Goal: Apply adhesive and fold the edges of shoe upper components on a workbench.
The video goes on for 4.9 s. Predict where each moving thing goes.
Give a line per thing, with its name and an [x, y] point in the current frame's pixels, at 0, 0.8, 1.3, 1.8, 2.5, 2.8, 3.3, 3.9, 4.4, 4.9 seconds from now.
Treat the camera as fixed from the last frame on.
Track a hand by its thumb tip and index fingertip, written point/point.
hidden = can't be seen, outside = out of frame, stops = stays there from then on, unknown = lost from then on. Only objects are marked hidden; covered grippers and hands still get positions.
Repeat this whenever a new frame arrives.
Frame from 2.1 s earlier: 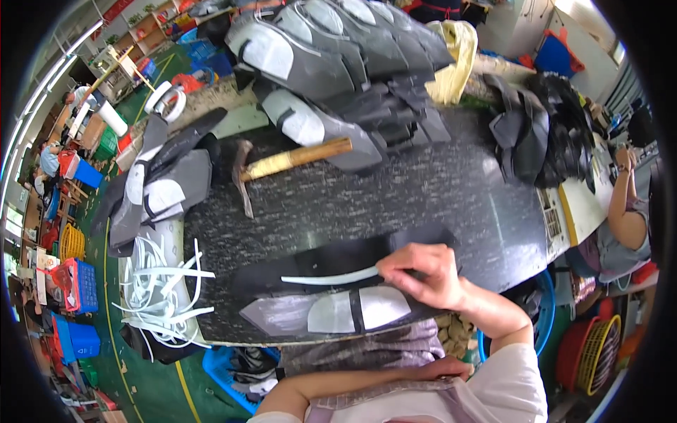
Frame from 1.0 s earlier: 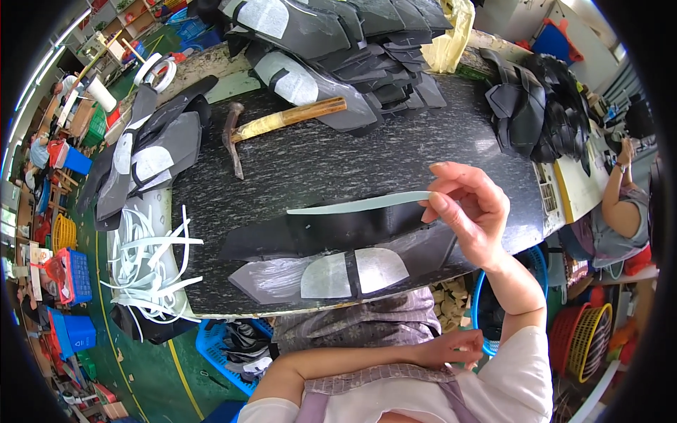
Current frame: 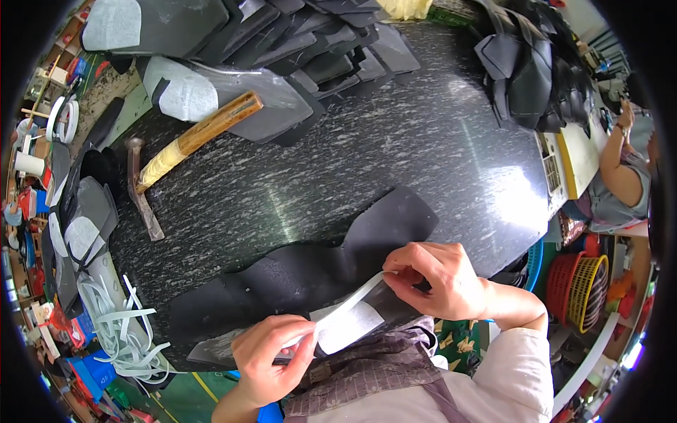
pale foam strip: [354, 298] [322, 308] [316, 307] [300, 312] [296, 312] [317, 309] [332, 303] [267, 335] hidden hidden
black and grey shoe upper: [317, 291] [317, 291] [317, 291] [317, 291] [317, 291] [307, 296] [329, 288] [310, 313] [321, 325] [327, 322]
left hand: [313, 333]/[311, 325] [291, 339]/[286, 333] [287, 328]/[285, 316] [263, 328]/[256, 321] [244, 327]/[231, 319] [302, 363]/[305, 335] [324, 263]/[300, 254] [360, 312]/[364, 274] [364, 326]/[379, 297] [376, 331]/[383, 293]
right hand: [390, 279]/[394, 269] [366, 324]/[343, 317] [328, 346]/[306, 326] [315, 352]/[302, 324] [335, 357]/[293, 327] [337, 359]/[334, 339] [352, 342]/[324, 321] [410, 301]/[399, 291] [434, 290]/[430, 273] [428, 262]/[413, 262]

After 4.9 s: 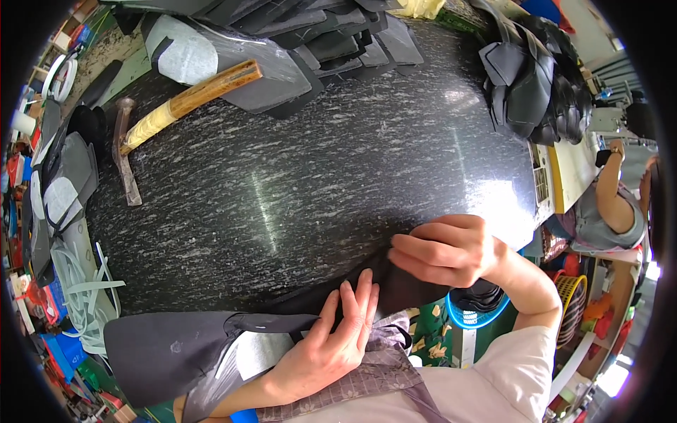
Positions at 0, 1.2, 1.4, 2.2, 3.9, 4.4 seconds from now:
black and grey shoe upper: [301, 312] [293, 305] [296, 310] [297, 315] [277, 326] [294, 317]
left hand: [352, 324]/[362, 285] [252, 317]/[256, 295] [258, 334]/[259, 320] [248, 346]/[247, 330] [209, 344]/[214, 329] [246, 360]/[251, 332]
right hand: [411, 256]/[397, 253] [354, 329]/[321, 312] [349, 331]/[323, 310] [321, 343]/[314, 339] [281, 353]/[255, 342] [335, 348]/[315, 329]

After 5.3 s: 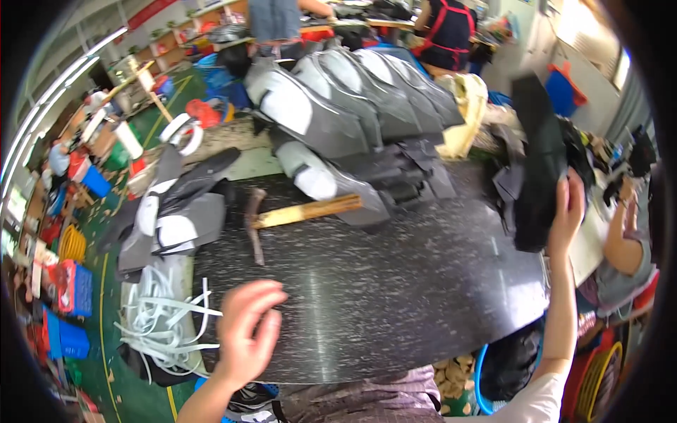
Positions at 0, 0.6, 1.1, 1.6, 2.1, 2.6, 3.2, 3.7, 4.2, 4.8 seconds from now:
black and grey shoe upper: [540, 164] [528, 187] stops
pale foam strip: hidden hidden hidden [356, 400] [388, 350] [381, 347] [352, 353] [346, 352] [344, 353] [362, 355]
black and grey shoe upper: [148, 209] [140, 181] [356, 325] [349, 342] [349, 342] [349, 342] [349, 342] [349, 342] [349, 342] [359, 349]
left hand: [284, 323]/[289, 309] [145, 198]/[131, 175] [218, 317]/[212, 304] [332, 406]/[341, 389] [354, 364]/[355, 357] [353, 357]/[357, 346] [318, 363]/[317, 354] [299, 362]/[303, 355] [298, 359]/[293, 345] [336, 396]/[339, 374]
right hand: [549, 187]/[551, 173] [483, 216]/[482, 189] [383, 375]/[356, 362] [374, 411]/[367, 392] [419, 343]/[422, 335] [423, 352]/[413, 338] [373, 377]/[360, 355] [354, 386]/[335, 365] [353, 389]/[337, 363] [372, 395]/[368, 376]

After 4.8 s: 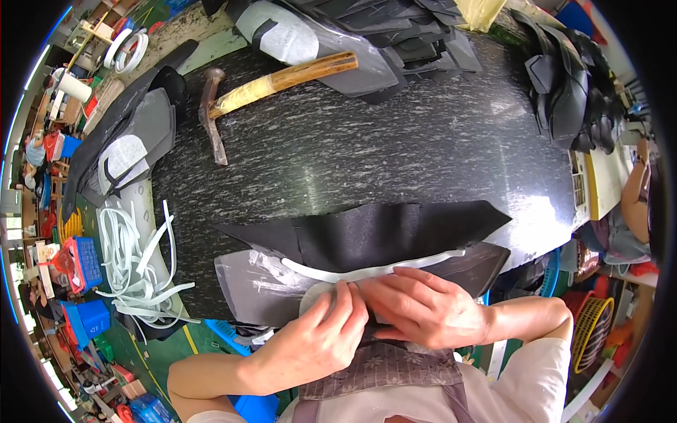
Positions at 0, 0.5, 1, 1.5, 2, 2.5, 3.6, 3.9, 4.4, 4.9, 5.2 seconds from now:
pale foam strip: [370, 273] [313, 274] [307, 285] [301, 283] [295, 281] [289, 279] hidden hidden hidden hidden hidden
black and grey shoe upper: [365, 262] [352, 272] [349, 284] [365, 294] [358, 277] [361, 285] [374, 296] [380, 292] [374, 295] [365, 297] [367, 297]
left hand: [342, 330]/[344, 301] [415, 299]/[413, 284] [411, 286]/[430, 244] [416, 300]/[432, 276] [382, 291]/[380, 282] [361, 298]/[355, 286] [325, 318]/[334, 293] [338, 323]/[338, 303] [312, 318]/[314, 299] [295, 312]/[300, 291] [248, 305]/[254, 292]
right hand: [385, 324]/[380, 301] [395, 333]/[383, 312] [446, 296]/[440, 278] [498, 265]/[494, 255] [419, 331]/[414, 270] [414, 315]/[390, 295] [400, 333]/[396, 283] [413, 310]/[392, 288] [400, 319]/[397, 311] [384, 330]/[375, 314] [375, 326]/[365, 314]

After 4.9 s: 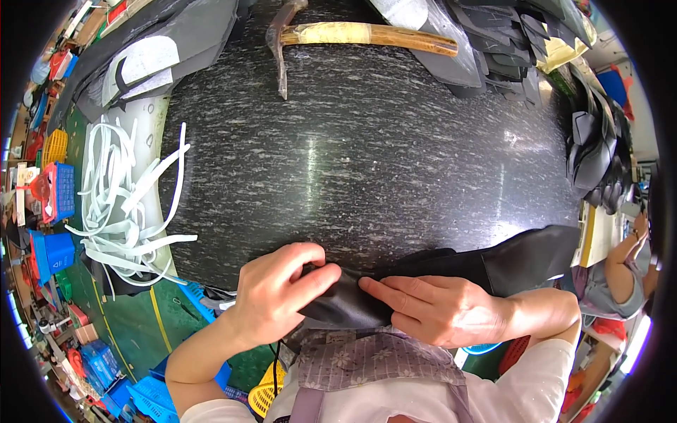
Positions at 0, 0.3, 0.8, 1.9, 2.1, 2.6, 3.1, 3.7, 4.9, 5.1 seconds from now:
black and grey shoe upper: [391, 286] [391, 286] [402, 285] [408, 272] [402, 273] [400, 265] [403, 257] [603, 169] [597, 146] [597, 146]
black and grey shoe upper: [127, 26] [127, 26] [127, 26] [127, 26] [127, 26] [127, 26] [127, 26] [127, 26] [371, 199] [381, 193]
left hand: [316, 290]/[332, 267] [260, 274]/[274, 260] [348, 327]/[377, 293] [388, 325]/[412, 292] [407, 316]/[421, 281] [410, 307]/[421, 283] [403, 299]/[410, 282] [428, 289]/[468, 266] [409, 171]/[410, 148] [224, 158]/[211, 158]
right hand: [408, 323]/[402, 305] [400, 318]/[393, 303] [444, 284]/[444, 266] [489, 277]/[484, 255] [460, 299]/[456, 266] [439, 307]/[435, 280] [443, 296]/[436, 280] [583, 189]/[591, 177] [402, 280]/[378, 259] [406, 250]/[383, 230]

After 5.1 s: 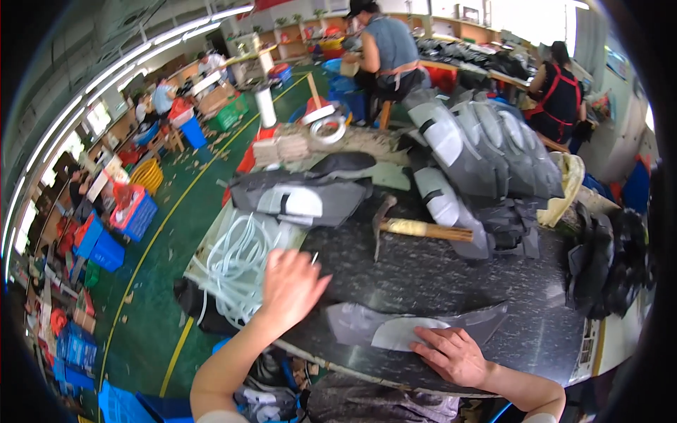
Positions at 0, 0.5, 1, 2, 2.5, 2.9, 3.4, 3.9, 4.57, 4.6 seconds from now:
pale foam strip: hidden [229, 219] [322, 304] [450, 363] [448, 359] [441, 359] [425, 354] [414, 347] [425, 356] [425, 355]
black and grey shoe upper: [413, 326] [460, 294] [427, 342] stops
left hand: [326, 283]/[318, 280] [229, 231]/[237, 230] [312, 311]/[312, 298] [416, 369]/[425, 358] [415, 362]/[426, 353] [417, 359]/[427, 349] [392, 349]/[397, 341] [372, 338]/[378, 332] [387, 381]/[404, 361] [382, 381]/[401, 363]
right hand: [422, 362]/[408, 344] [465, 356]/[464, 345] [343, 311]/[338, 295] [471, 374]/[476, 362] [472, 367]/[478, 354] [455, 385]/[450, 366] [422, 388]/[428, 357] [403, 382]/[407, 345] [406, 394]/[411, 369] [406, 394]/[410, 373]

